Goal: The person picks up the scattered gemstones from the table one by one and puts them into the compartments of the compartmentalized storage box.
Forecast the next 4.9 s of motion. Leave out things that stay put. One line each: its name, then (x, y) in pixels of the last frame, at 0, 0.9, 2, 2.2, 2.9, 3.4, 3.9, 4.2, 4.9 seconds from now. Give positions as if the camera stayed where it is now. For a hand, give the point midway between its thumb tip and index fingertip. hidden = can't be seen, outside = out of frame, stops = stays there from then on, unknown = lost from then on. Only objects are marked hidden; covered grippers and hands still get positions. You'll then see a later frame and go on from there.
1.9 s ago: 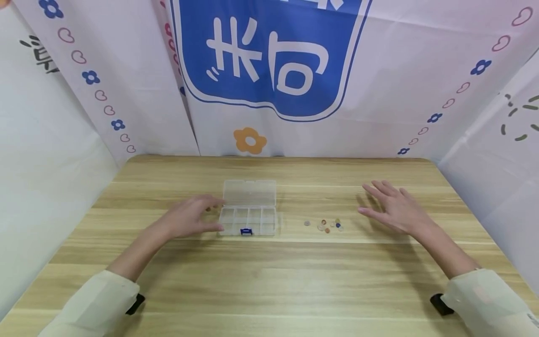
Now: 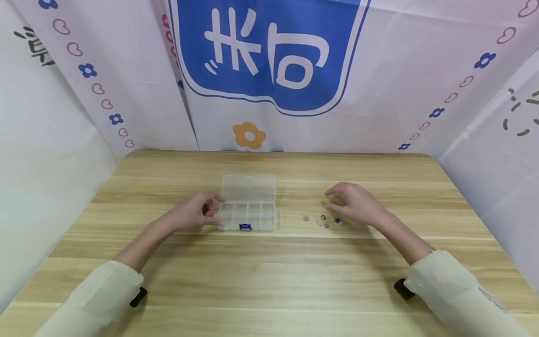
pale gray gemstone: (306, 217) (306, 217) (305, 217) (305, 218) (302, 209) (298, 204) (293, 202) (289, 201) (281, 200)
right hand: (318, 200) (298, 213) (297, 220) (297, 220) (293, 208) (290, 205) (285, 203) (282, 202) (273, 201)

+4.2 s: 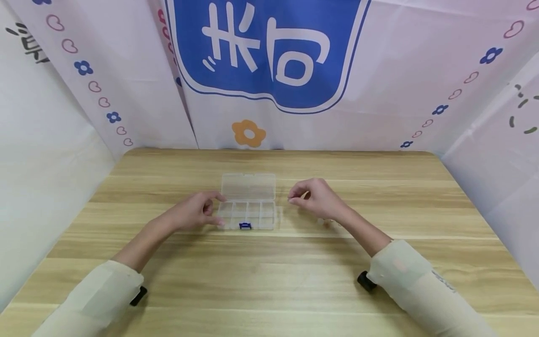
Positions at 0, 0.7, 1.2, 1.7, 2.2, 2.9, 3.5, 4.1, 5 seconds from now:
pale gray gemstone: (289, 200) (280, 199) (274, 201) (266, 202) (254, 202) (235, 205) (226, 206) (226, 206) hidden
right hand: (282, 202) (273, 201) (267, 201) (258, 203) (247, 203) (227, 206) (220, 206) (218, 206) (225, 205)

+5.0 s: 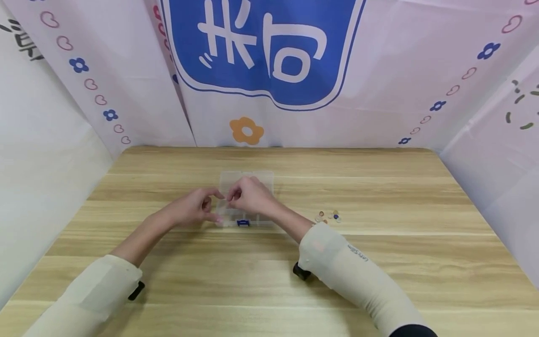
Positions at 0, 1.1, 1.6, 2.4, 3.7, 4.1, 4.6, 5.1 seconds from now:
right hand: (222, 203) (257, 193) (274, 194) (299, 198) (313, 216) (311, 216) (313, 214) (314, 209)

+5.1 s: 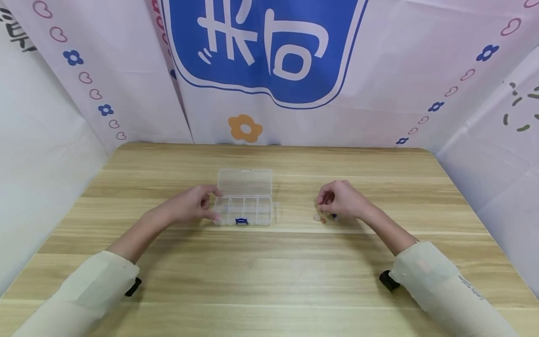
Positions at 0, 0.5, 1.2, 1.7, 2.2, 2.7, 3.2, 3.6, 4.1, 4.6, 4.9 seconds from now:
reddish-brown gemstone: (319, 205) (317, 201) (308, 198) (303, 197) (297, 196) (291, 196) (282, 198) (274, 199) (267, 197) (260, 197) (255, 198)
right hand: (312, 208) (311, 203) (301, 198) (296, 197) (290, 197) (284, 197) (275, 199) (268, 200) (259, 198) (252, 198) (248, 200)

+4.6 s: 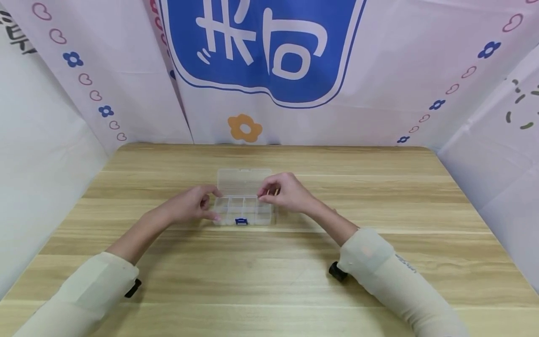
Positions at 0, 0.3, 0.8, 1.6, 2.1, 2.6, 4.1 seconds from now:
reddish-brown gemstone: (259, 198) (254, 199) (248, 200) (239, 205) (233, 208) (226, 209) hidden
right hand: (252, 198) (247, 200) (242, 202) (232, 206) (225, 209) (219, 211) (213, 214)

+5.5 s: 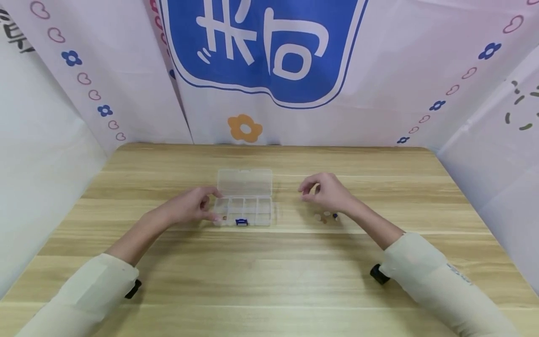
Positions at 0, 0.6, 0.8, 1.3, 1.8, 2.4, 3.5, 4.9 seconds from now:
yellowish gemstone: (335, 210) (335, 210) (335, 210) (335, 210) (333, 209) (333, 208) (321, 192) (289, 189)
right hand: (292, 196) (323, 199) (325, 203) (328, 209) (325, 210) (326, 209) (316, 192) (283, 190)

